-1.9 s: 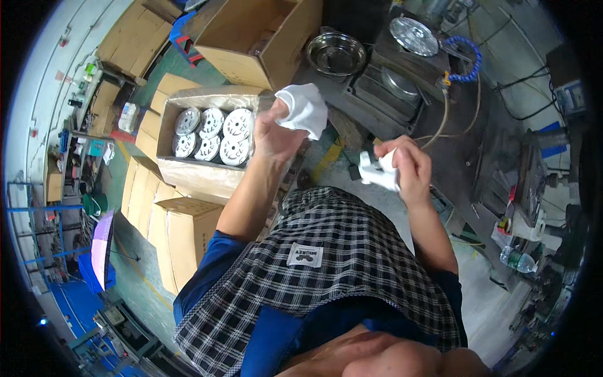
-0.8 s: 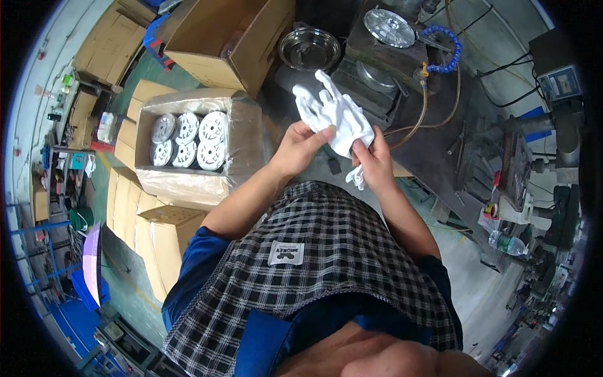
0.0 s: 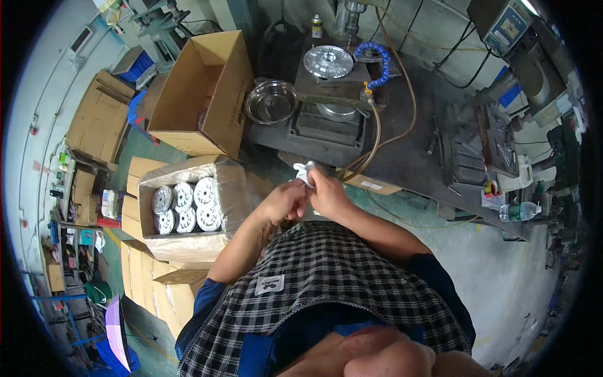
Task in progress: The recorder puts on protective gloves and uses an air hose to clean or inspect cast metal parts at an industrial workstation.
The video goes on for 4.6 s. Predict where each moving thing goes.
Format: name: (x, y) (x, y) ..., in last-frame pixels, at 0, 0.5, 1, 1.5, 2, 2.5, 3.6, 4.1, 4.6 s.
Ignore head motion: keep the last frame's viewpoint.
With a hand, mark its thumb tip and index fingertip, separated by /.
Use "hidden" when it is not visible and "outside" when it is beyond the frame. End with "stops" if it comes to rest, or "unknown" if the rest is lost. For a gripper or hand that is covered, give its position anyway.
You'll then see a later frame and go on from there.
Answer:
left hand: (301, 189)/(310, 188) (294, 164)/(287, 156) (252, 136)/(254, 116) (228, 116)/(237, 96) (253, 108)/(253, 90) (237, 116)/(229, 106) (163, 145)/(216, 101) (259, 149)/(262, 123) (261, 144)/(269, 144)
right hand: (307, 189)/(313, 180) (302, 178)/(307, 172) (284, 185)/(287, 181) (264, 192)/(265, 186) (280, 173)/(278, 169) (259, 154)/(262, 158) (232, 174)/(229, 176) (278, 114)/(277, 117) (276, 144)/(276, 148)

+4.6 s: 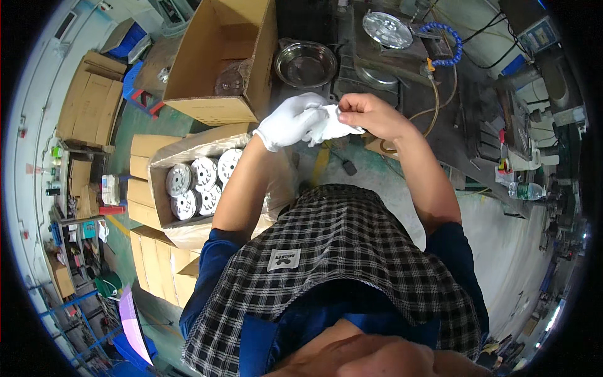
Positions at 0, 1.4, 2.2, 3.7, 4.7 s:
left hand: (322, 112)/(327, 112) (322, 118)/(328, 124) (339, 142)/(332, 142) (388, 115)/(387, 117) (456, 169)/(451, 157)
right hand: (340, 113)/(337, 117) (339, 119)/(344, 117) (322, 116)/(316, 105) (425, 45)/(377, 9) (526, 129)/(480, 70)

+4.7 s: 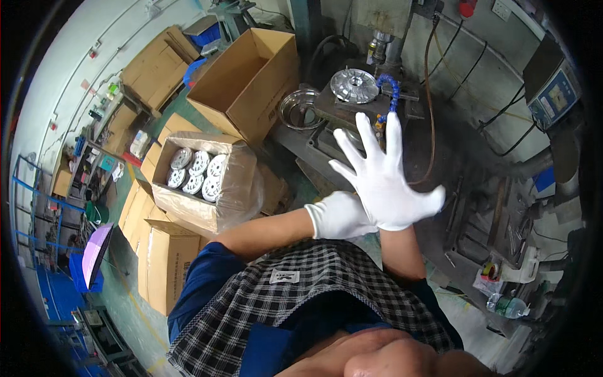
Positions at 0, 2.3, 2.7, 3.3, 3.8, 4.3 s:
round cast metal disc: (219, 167) (219, 167) (226, 167) (215, 164) (216, 125) (244, 115)
left hand: (369, 234)/(372, 221) (228, 79)/(224, 86) (232, 184)/(223, 163) (209, 170)/(211, 158) (207, 145)/(210, 126) (228, 126)/(213, 100)
right hand: (440, 191)/(381, 112) (362, 182)/(354, 164) (353, 175)/(344, 158) (340, 161)/(335, 151) (267, 137)/(263, 103) (274, 126)/(265, 96)

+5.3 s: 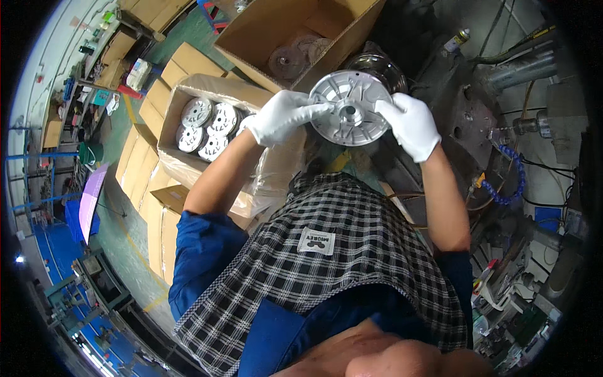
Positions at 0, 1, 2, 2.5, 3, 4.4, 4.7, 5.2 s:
round cast metal disc: (350, 108) (357, 112) (365, 111) (371, 115) (374, 118) (460, 111) (462, 108) (457, 107)
left hand: (326, 111)/(326, 113) (326, 100)/(332, 109) (325, 109)/(335, 91) (330, 110)/(318, 63) (334, 120)/(294, 57) (461, 95)/(444, 90) (462, 97)/(443, 95) (455, 96)/(433, 90)
right hand: (378, 105)/(384, 115) (382, 103)/(390, 118) (389, 123)/(402, 101) (397, 130)/(414, 111) (397, 136)/(418, 118) (434, 224)/(426, 215) (435, 226)/(430, 216) (445, 232)/(443, 220)

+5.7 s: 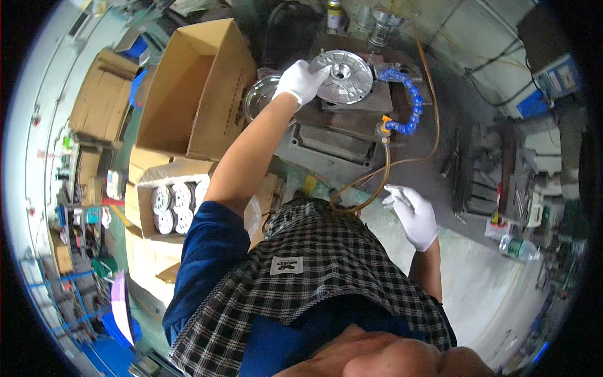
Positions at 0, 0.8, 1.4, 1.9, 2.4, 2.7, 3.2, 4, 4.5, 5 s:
left hand: (330, 71)/(309, 74) (338, 71)/(318, 76) (334, 71)/(316, 77) (331, 69)/(314, 78) (331, 70)/(316, 76) (331, 69)/(314, 77) (332, 71)/(313, 76) (332, 71)/(315, 77) (331, 71)/(313, 77) (313, 61)/(307, 74)
right hand: (393, 203)/(389, 190) (353, 207)/(356, 193) (357, 209)/(360, 195) (374, 208)/(371, 193) (378, 208)/(379, 195) (436, 149)/(447, 133) (414, 86)/(425, 81) (404, 82)/(407, 84) (442, 98)/(443, 87) (482, 176)/(476, 168)

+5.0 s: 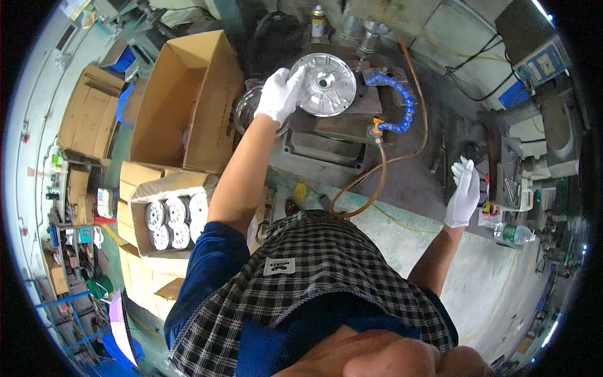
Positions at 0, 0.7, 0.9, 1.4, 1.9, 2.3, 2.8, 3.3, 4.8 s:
round cast metal disc: (323, 84) (201, 115) (169, 103) hidden hidden hidden (201, 122) (201, 122) hidden
round cast metal disc: hidden hidden (203, 232) (203, 232) (203, 232) (204, 231) (206, 229) (172, 207) (331, 84)
left hand: (303, 70)/(297, 83) (206, 113)/(194, 118) (159, 95)/(156, 105) (147, 92)/(141, 88) (141, 212)/(143, 213) (158, 209)/(153, 206) (232, 238)/(203, 218) (166, 215)/(167, 213) (318, 81)/(297, 103)
right hand: (470, 167)/(464, 160) (470, 171)/(469, 163) (466, 170)/(467, 162) (442, 182)/(444, 175) (397, 202)/(406, 211) (410, 204)/(415, 207) (411, 198)/(419, 200) (366, 188)/(372, 187) (370, 204)/(366, 197)

